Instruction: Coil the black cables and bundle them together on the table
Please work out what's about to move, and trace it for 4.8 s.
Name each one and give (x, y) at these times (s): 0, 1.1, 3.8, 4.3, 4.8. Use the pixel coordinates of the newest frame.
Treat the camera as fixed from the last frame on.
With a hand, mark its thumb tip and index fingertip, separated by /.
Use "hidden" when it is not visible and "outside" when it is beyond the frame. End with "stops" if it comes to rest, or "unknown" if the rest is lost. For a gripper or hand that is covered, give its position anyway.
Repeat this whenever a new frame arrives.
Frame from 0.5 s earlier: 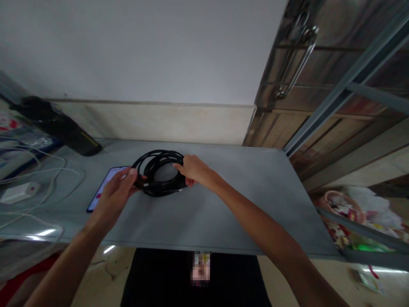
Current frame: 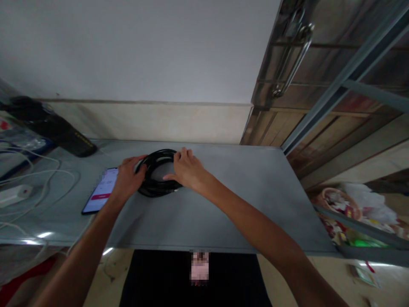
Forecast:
black cable bundle: (159, 172) (213, 171) (217, 173) (220, 174) (220, 179)
right hand: (162, 179)/(178, 158) (214, 172)/(221, 161) unknown

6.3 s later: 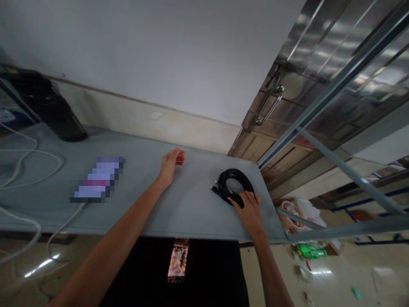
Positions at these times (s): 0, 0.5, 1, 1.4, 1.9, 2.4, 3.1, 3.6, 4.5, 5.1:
black cable: hidden hidden hidden (272, 174) (282, 148) (200, 150) (228, 155) (260, 176) (183, 160) (186, 165)
left hand: (180, 148)/(184, 154) (175, 146)/(179, 153) (175, 145)/(181, 154) (173, 144)/(181, 154) (203, 171)/(196, 153) (190, 162)/(194, 165) (144, 146)/(153, 150) (154, 148)/(158, 149) (172, 146)/(173, 156) (174, 146)/(176, 155)
right hand: (230, 200)/(235, 199) (229, 199)/(234, 198) (235, 198)/(237, 195) (290, 187)/(276, 200) (320, 173)/(286, 194) (210, 148)/(205, 162) (357, 140)/(330, 161) outside (170, 174)/(171, 173) (170, 175)/(175, 177)

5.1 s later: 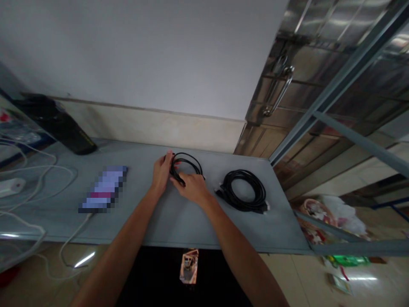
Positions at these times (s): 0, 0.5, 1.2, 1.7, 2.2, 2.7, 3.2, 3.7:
black cable: (187, 168) (184, 173) (181, 179) (179, 181) stops
black cable: hidden hidden hidden hidden hidden (250, 184) (263, 175) (285, 117)
left hand: (171, 150)/(176, 159) (181, 161)/(176, 163) (179, 165)/(178, 163) (158, 150)/(161, 153) (158, 149)/(162, 155) (160, 150)/(164, 155) (163, 151)/(166, 156) (168, 155)/(177, 156)
right hand: (171, 180)/(178, 182) (175, 180)/(181, 191) (180, 175)/(182, 179) (226, 185)/(231, 177) (235, 200)/(238, 199) (241, 197)/(243, 198) (264, 172)/(263, 179) (325, 107)/(304, 134)

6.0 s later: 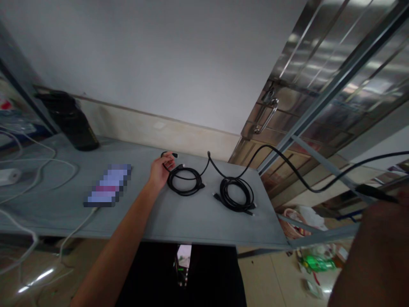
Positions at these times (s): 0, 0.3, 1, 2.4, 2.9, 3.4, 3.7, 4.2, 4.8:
black cable: (262, 148) (256, 177) (186, 168) (188, 169) (188, 171) (186, 177) stops
left hand: (171, 158)/(171, 154) (170, 153)/(173, 155) (178, 155)/(180, 159) (181, 154)/(184, 161) (186, 159)/(184, 161) (186, 168)/(184, 161) (179, 171)/(179, 165) (178, 172)/(179, 165) (183, 157)/(178, 155)

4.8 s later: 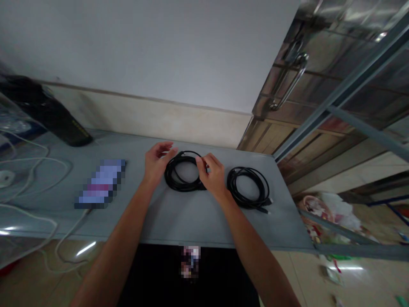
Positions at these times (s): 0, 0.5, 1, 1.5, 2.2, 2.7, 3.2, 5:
black cable bundle: (248, 188) (248, 188) (248, 188) (251, 184) (243, 182) stops
black cable: hidden hidden (250, 185) (253, 179) (266, 170) outside hidden (234, 118)
left hand: (177, 148)/(173, 145) (170, 145)/(169, 146) (169, 145)/(168, 145) (237, 187)/(239, 184) (231, 181)/(233, 175) (237, 187)/(231, 172) (233, 186)/(234, 183) (178, 171)/(180, 170)
right hand: (198, 158)/(200, 169) (211, 159)/(212, 165) (234, 205)/(240, 201) (239, 193)/(242, 192) (270, 164)/(267, 168) unknown

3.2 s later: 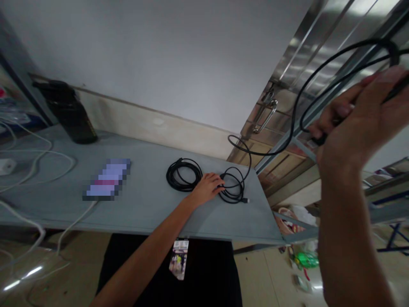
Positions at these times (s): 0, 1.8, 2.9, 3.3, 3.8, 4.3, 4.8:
black cable: (297, 111) (228, 136) (190, 172) stops
left hand: (225, 188)/(225, 186) (180, 173)/(182, 173) (180, 165)/(180, 153) (177, 167)/(182, 159) (179, 166)/(181, 160) (178, 166)/(181, 160) (178, 158)/(179, 156)

